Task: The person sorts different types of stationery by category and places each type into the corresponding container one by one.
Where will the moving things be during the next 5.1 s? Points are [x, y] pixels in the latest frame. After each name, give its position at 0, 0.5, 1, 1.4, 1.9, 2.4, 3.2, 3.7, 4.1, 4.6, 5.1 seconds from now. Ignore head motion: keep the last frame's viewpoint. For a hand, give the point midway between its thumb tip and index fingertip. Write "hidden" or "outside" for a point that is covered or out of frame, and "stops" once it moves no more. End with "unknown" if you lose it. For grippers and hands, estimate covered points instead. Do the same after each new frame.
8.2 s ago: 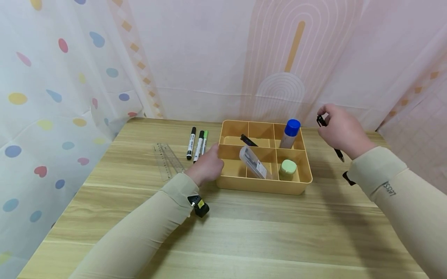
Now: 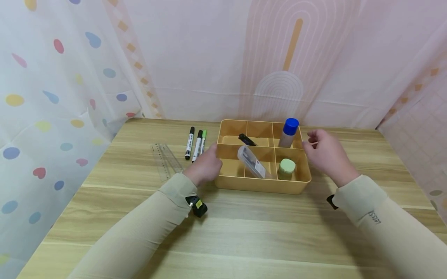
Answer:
clear plastic ruler: [173, 160] [173, 160] [173, 160] [173, 160] [173, 160] [173, 160] [167, 152] [172, 154] [171, 153] [171, 152] [168, 148]
left hand: [210, 151] [210, 152] [210, 151] [211, 151] [180, 139] [161, 165] [165, 163] [158, 168] [158, 170] [158, 169] [149, 155]
right hand: [294, 138] [289, 153] [288, 158] stops

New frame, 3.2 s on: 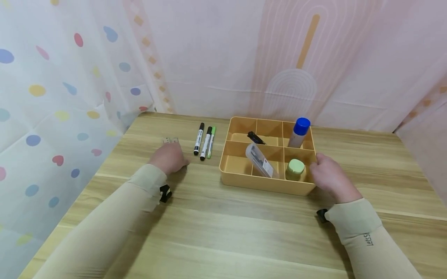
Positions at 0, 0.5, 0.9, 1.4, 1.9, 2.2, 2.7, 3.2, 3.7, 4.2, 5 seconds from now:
clear plastic ruler: [176, 147] [181, 149] [180, 148] [180, 147] [177, 143] [177, 134] [187, 129] [200, 134] [214, 140] [225, 147] [233, 155]
left hand: [174, 157] [167, 162] [167, 164] [166, 163] [159, 149] [159, 145] [166, 139] [179, 135] [194, 139] [204, 143] [214, 150]

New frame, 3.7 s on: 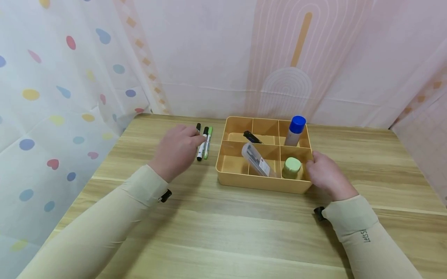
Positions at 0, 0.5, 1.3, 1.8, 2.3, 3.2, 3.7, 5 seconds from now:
clear plastic ruler: [210, 140] [221, 146] [229, 154] [230, 156] [231, 157] [231, 157] [228, 154] [228, 154]
left hand: [190, 140] [200, 143] [210, 150] [214, 154] [215, 154] [216, 154] [211, 143] [160, 144]

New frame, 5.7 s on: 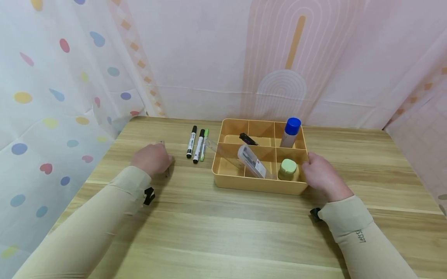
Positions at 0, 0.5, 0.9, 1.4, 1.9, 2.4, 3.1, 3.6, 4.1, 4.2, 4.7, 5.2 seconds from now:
clear plastic ruler: [163, 157] [164, 157] [164, 156] [165, 151] [166, 150] [169, 148] [168, 146] [170, 145] [172, 141] [173, 141] [179, 137] [188, 133]
left hand: [158, 151] [158, 163] [155, 160] [154, 160] [154, 161] [152, 158] [151, 153] [151, 150] [153, 144] [153, 144] [157, 137] [163, 132]

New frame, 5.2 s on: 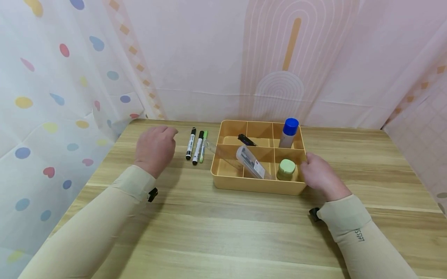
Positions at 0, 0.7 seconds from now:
clear plastic ruler: [183, 132] [195, 133]
left hand: [162, 134] [175, 133]

